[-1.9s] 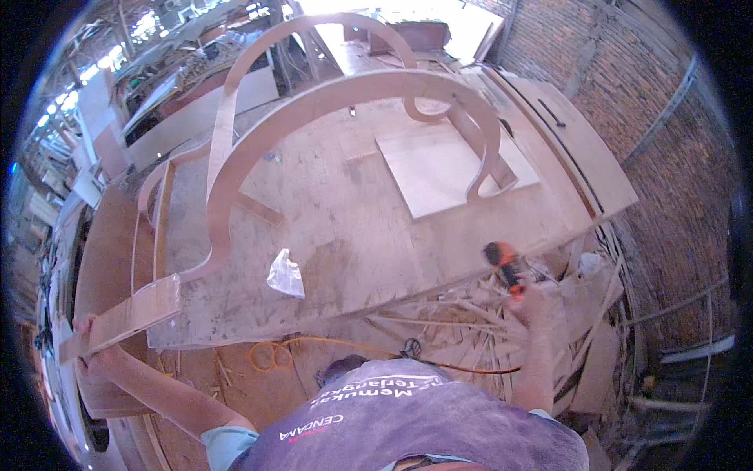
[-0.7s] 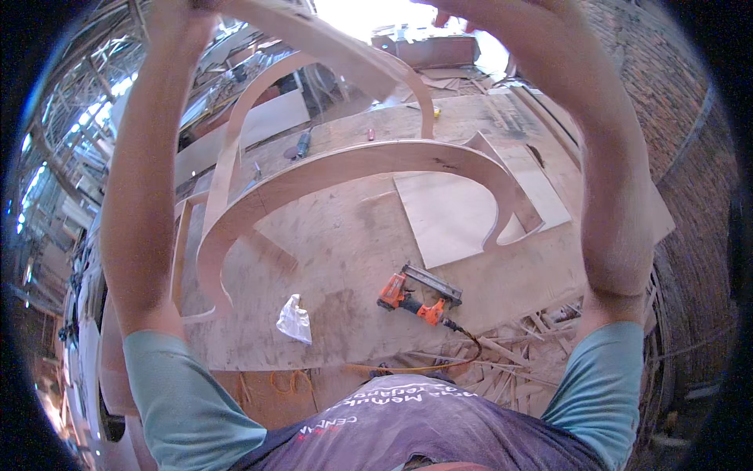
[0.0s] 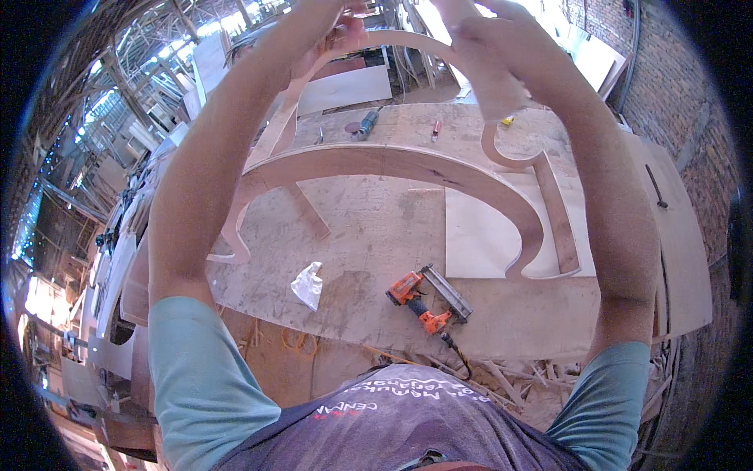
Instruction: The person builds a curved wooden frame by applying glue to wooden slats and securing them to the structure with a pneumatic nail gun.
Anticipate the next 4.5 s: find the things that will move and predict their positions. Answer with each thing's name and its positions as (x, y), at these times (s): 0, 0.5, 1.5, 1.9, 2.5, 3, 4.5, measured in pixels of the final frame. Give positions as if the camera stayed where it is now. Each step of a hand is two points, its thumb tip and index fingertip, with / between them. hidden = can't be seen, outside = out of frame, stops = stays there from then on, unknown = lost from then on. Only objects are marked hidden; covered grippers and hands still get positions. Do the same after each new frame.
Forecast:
flat wooden slat: (476, 53) (494, 68) (431, 99) (421, 100) (385, 73) (383, 63) (379, 78)
left hand: outside/(362, 14) (346, 89)/(337, 114) (390, 72)/(404, 132) (390, 91)/(399, 141) (401, 120)/(411, 132) (406, 130)/(421, 122) (400, 123)/(402, 140)
right hand: (462, 46)/(458, 34) (508, 66)/(490, 62) (403, 73)/(411, 76) (404, 77)/(413, 77) (395, 111)/(399, 108) (384, 105)/(403, 100) (399, 188)/(411, 142)

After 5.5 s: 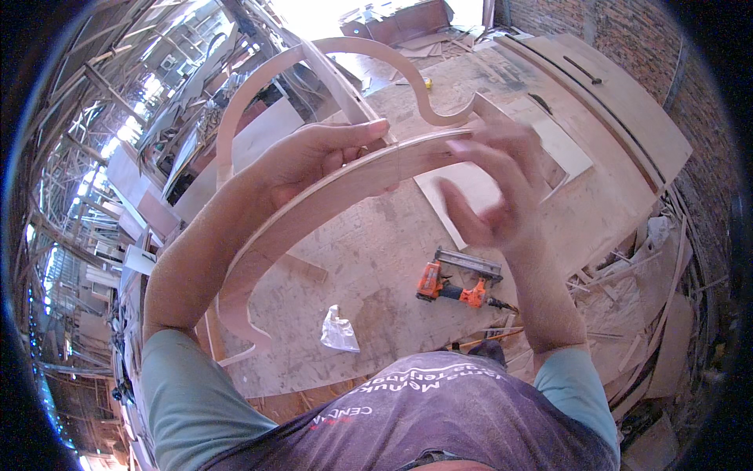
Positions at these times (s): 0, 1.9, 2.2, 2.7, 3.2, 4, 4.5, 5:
orange pneumatic nail gun: (456, 281) (522, 265) (498, 258) (491, 253) (491, 253) (484, 251) (500, 256) (504, 256)
right hand: (452, 183)/(462, 156) (474, 278)/(473, 242) (461, 276)/(465, 245) (454, 276)/(456, 248) (453, 275)/(456, 248) (443, 269)/(446, 242) (457, 268)/(458, 242) (463, 266)/(466, 236)

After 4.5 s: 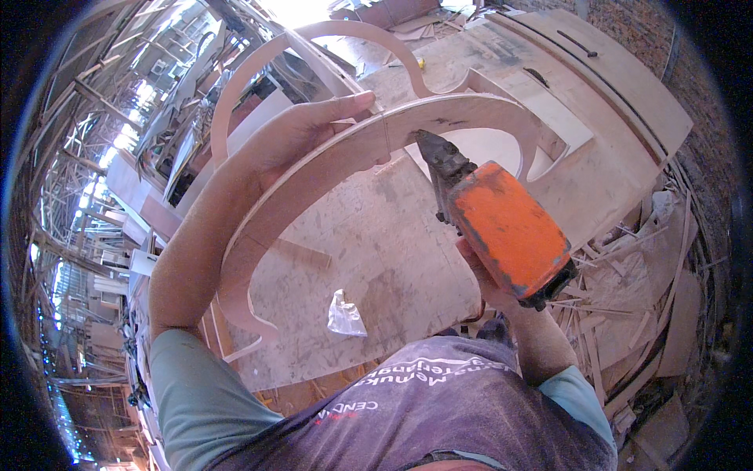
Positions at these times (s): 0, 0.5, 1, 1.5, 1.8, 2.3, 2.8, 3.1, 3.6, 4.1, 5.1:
orange pneumatic nail gun: (499, 221) (503, 221) (546, 233) (561, 248) (578, 280) (581, 288) (562, 272) (541, 257) (489, 217) (454, 192) (458, 184)
curved wooden frame: (347, 151) (347, 151) (347, 151) (367, 114) (375, 99) (363, 95) (353, 110) (358, 112) (328, 130) (325, 130) (326, 123)
left hand: (368, 96)/(381, 120) (353, 85)/(373, 119) (246, 97)/(252, 77) (366, 144)/(365, 95) (368, 138)/(355, 97) (362, 137)/(353, 91) (369, 132)/(356, 96) (369, 130)/(360, 94) (336, 165)/(308, 126) stops
right hand: (456, 238)/(454, 210) (463, 237)/(463, 204) (506, 249)/(515, 249) (530, 264)/(548, 249) (563, 298)/(560, 279) (557, 308)/(573, 296) (538, 293)/(549, 288) (518, 283)/(533, 264) (457, 250)/(471, 227) (433, 227)/(443, 210) (423, 219)/(438, 192)

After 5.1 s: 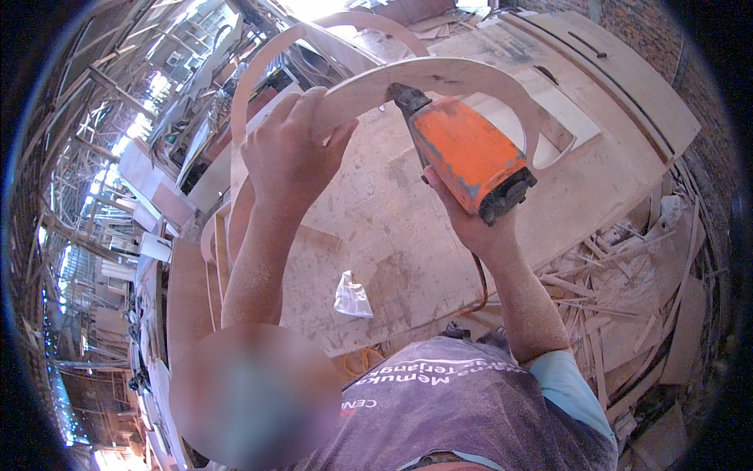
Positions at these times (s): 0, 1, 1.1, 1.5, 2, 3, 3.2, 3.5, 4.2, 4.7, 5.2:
orange pneumatic nail gun: (464, 151) (497, 193) (510, 215) (533, 270) (475, 259) (423, 251) stops
flat wooden slat: (315, 238) (315, 238) (315, 238) (315, 238) (315, 238) (315, 238) (290, 242) (293, 246) (287, 404) (248, 420) (244, 393)
white plastic glue bag: (352, 297) (352, 297) (352, 297) (352, 297) (352, 297) (352, 297) (352, 297) (352, 297) (352, 297) (359, 289) (350, 313)
curved wooden frame: (344, 100) (267, 283) stops
left hand: (349, 123)/(324, 91) (348, 127)/(322, 72) (351, 136)/(320, 66) (375, 274)/(365, 270) (425, 435)/(422, 434) (373, 450)/(372, 449) (373, 443)/(372, 441) (366, 413)/(367, 413) (281, 397)/(292, 393) (255, 421)/(261, 413) (256, 406)/(262, 395)
right hand: (430, 177)/(444, 153) (474, 209)/(486, 192) (492, 232)/(505, 219) (526, 286)/(534, 284) (496, 278)/(489, 243) (347, 247)/(345, 235) (330, 251)/(330, 239) (331, 261)/(332, 259) (321, 380)/(324, 368) (351, 283)/(373, 273) (350, 305)/(356, 300)

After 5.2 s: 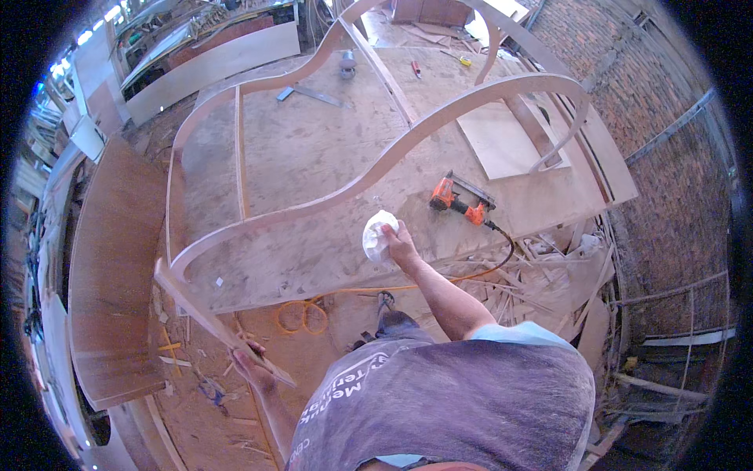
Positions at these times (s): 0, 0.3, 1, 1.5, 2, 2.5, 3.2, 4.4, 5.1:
flat wooden slat: (224, 329) (244, 300) (265, 335) (267, 346) (270, 346) (273, 347) (278, 347) (211, 370) (215, 364)
white plastic glue bag: (379, 235) (400, 279) (349, 335) (337, 347) (346, 335) (339, 322) (353, 327) (297, 377) (299, 354)
left hand: (238, 349)/(242, 333) (256, 343)/(253, 328) (254, 373)/(242, 350) (254, 383)/(236, 355) (255, 383)/(238, 355) (257, 383)/(240, 355) (263, 383)/(244, 354) (183, 379)/(186, 367) (185, 372)/(188, 360)
right hand: (387, 225)/(387, 224) (412, 247)/(380, 249) (342, 340)/(324, 304) (321, 358)/(307, 319) (333, 348)/(311, 299) (319, 329)/(310, 299) (335, 342)/(317, 305) (285, 394)/(267, 366) (281, 371)/(270, 345)

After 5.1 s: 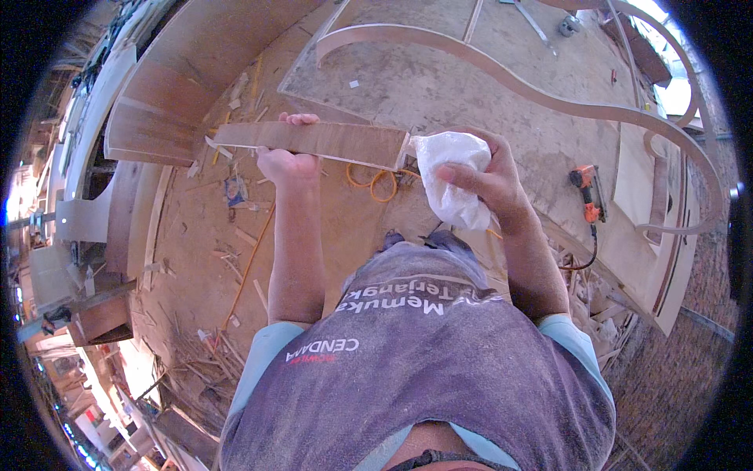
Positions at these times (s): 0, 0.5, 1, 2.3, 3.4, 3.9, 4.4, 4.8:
orange pneumatic nail gun: (588, 193) (588, 193) (588, 193) (599, 208) (653, 271) (662, 273) stops
flat wooden slat: (312, 140) (299, 152) (256, 223) (508, 193) (621, 199) (626, 152) (634, 145) (653, 171)
white plastic glue bag: (453, 177) (454, 148) (493, 121) (493, 121) (493, 121) (493, 121) (493, 121) hidden
left hand: (267, 129)/(281, 120) (259, 143)/(276, 133) (233, 225)/(246, 215) (488, 173)/(506, 182) (630, 179)/(624, 183) (631, 147)/(627, 144) (638, 140)/(635, 141) (645, 152)/(644, 157)
right hand: (439, 175)/(436, 146) (458, 139)/(454, 129) (520, 164)/(520, 169) (583, 228)/(590, 219) (643, 268)/(648, 270) (662, 243)/(663, 242) (664, 191)/(654, 182) (662, 198)/(657, 183)

